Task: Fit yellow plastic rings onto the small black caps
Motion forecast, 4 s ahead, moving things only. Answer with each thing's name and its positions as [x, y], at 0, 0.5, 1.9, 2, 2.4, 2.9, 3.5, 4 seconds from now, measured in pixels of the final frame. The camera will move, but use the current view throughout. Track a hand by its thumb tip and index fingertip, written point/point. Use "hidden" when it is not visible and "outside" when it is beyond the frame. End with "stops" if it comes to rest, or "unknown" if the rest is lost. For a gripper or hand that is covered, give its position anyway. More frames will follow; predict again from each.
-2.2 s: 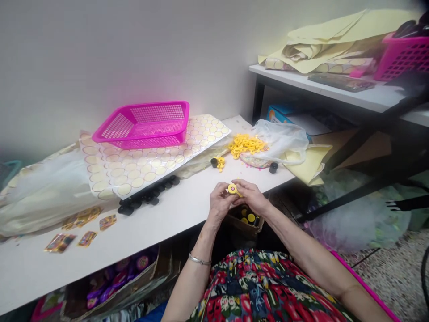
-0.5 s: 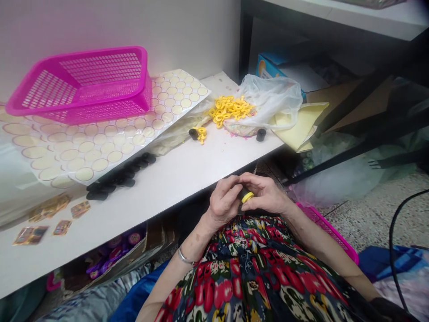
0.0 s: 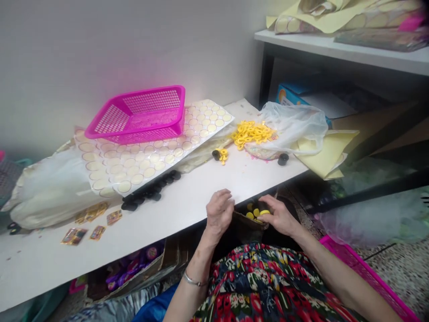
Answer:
black cap with yellow ring: [264, 215] [261, 220] [255, 212] stops
small black cap: hidden hidden hidden hidden hidden [208, 175] [230, 175] [231, 175]
left hand: [234, 202]/[236, 198] [262, 223]/[266, 211] [203, 163]/[204, 161] [193, 168]/[193, 164] [180, 173]/[177, 172] [212, 176]/[209, 171] [235, 180]/[231, 171] [237, 181]/[232, 172]
right hand: [260, 217]/[258, 203] [259, 233]/[252, 208] [259, 211]/[256, 209] [259, 213]/[255, 211] [234, 170]/[232, 170] [257, 165]/[254, 164] [252, 166]/[251, 167] [251, 168]/[250, 170]

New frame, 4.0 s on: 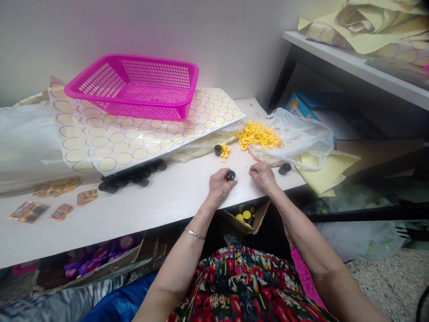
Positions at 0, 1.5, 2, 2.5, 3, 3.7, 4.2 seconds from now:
yellow plastic ring: hidden [225, 149] [230, 145] [240, 168] [253, 181] [243, 173] [229, 174]
left hand: [235, 182]/[232, 172] [235, 183]/[234, 177] [235, 183]/[233, 176] [238, 183]/[234, 173] [237, 182]/[234, 174] [238, 181]/[229, 165] [233, 180]/[226, 162]
right hand: [252, 172]/[250, 173] [228, 151]/[224, 148] [231, 152]/[230, 148] [241, 174]/[240, 168] [257, 180]/[257, 185] [244, 178]/[243, 174] [233, 178]/[232, 179]

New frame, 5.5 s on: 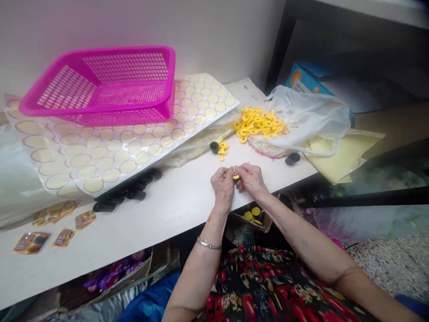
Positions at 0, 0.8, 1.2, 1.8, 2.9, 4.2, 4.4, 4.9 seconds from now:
small black cap: [236, 179] [233, 184] [252, 202] [268, 222] [263, 221] [254, 214] stops
yellow plastic ring: [236, 176] [236, 180] [254, 202] [272, 221] [270, 221] [253, 212] stops
small black cap: hidden hidden hidden hidden hidden [133, 198] [169, 195] [202, 189]
left hand: [233, 169]/[232, 176] [245, 187]/[240, 179] [263, 217]/[259, 196] [279, 234]/[280, 226] [274, 234]/[277, 217] [149, 194]/[141, 194] [173, 195]/[167, 191] [209, 191]/[203, 186]
right hand: [235, 168]/[235, 176] [239, 178]/[241, 182] [266, 185]/[256, 196] [281, 239]/[266, 213] [280, 235]/[258, 208] [259, 218]/[259, 214] [262, 221]/[257, 217] [261, 198]/[263, 202]

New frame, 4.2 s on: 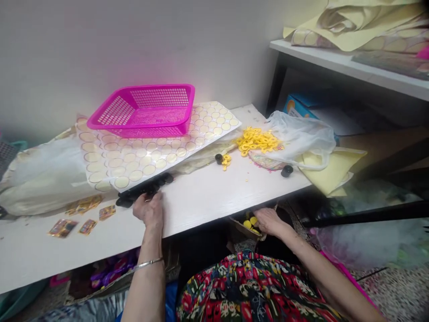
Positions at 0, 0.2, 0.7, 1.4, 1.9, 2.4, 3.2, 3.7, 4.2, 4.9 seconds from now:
small black cap: [149, 194] [178, 194] [207, 191] [222, 178] [213, 166] stops
small black cap: hidden hidden hidden [167, 180] [169, 179] [171, 182] [232, 184] stops
left hand: [162, 192]/[156, 193] [182, 195]/[177, 191] [213, 193]/[208, 189] [183, 184]/[180, 182] [175, 181]/[172, 180] [179, 183]/[173, 179] [239, 189]/[235, 183] [240, 188]/[236, 182] [241, 188]/[236, 182] [238, 189]/[238, 186]
right hand: [258, 224]/[258, 221] [260, 227]/[256, 223] [258, 202]/[260, 205] [221, 182]/[220, 181] [219, 179]/[214, 171] [215, 190]/[213, 184] [252, 178]/[250, 179] [249, 180]/[250, 183] [250, 182]/[249, 184] [238, 182]/[238, 186]

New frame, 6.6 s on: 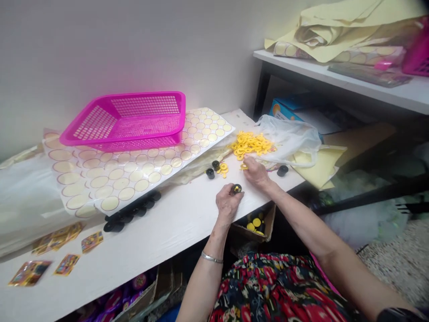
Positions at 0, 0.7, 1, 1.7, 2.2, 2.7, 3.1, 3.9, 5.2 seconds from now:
small black cap: [236, 189] [238, 190] [239, 191] [239, 191] [243, 194] [244, 195] [244, 195] [244, 194] [274, 256]
yellow plastic ring: [244, 166] [263, 189] [263, 190] [242, 189] [244, 189] [244, 192] [244, 192] [244, 191] hidden
left hand: [242, 193]/[237, 187] [246, 195]/[239, 187] [246, 195]/[240, 188] [244, 195]/[242, 190] [243, 188]/[245, 192] [244, 186]/[246, 190] [243, 184]/[243, 190] [243, 186]/[244, 191] [289, 276]/[282, 250]
right hand: [246, 168]/[242, 165] [258, 191]/[261, 189] [261, 193]/[262, 189] [244, 194]/[238, 182] [242, 195]/[242, 186] [243, 183]/[242, 189] [243, 184]/[245, 190] [244, 184]/[246, 190] [283, 229]/[272, 246]

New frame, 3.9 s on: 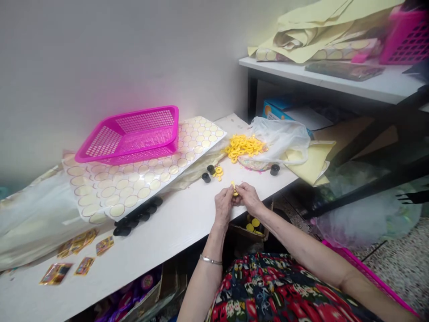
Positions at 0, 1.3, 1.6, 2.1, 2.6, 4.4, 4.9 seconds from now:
small black cap: [235, 195] [262, 252] [232, 211] [231, 201] [227, 197] [230, 202] [230, 202]
left hand: [233, 187]/[236, 192] [273, 269]/[268, 246] [239, 218]/[233, 207] [237, 206]/[231, 196] [234, 202]/[225, 191] [227, 299]/[228, 299] unknown
right hand: [234, 185]/[237, 190] [271, 226]/[262, 243] [287, 233]/[288, 238] [283, 239]/[281, 242] [257, 195]/[254, 197] unknown

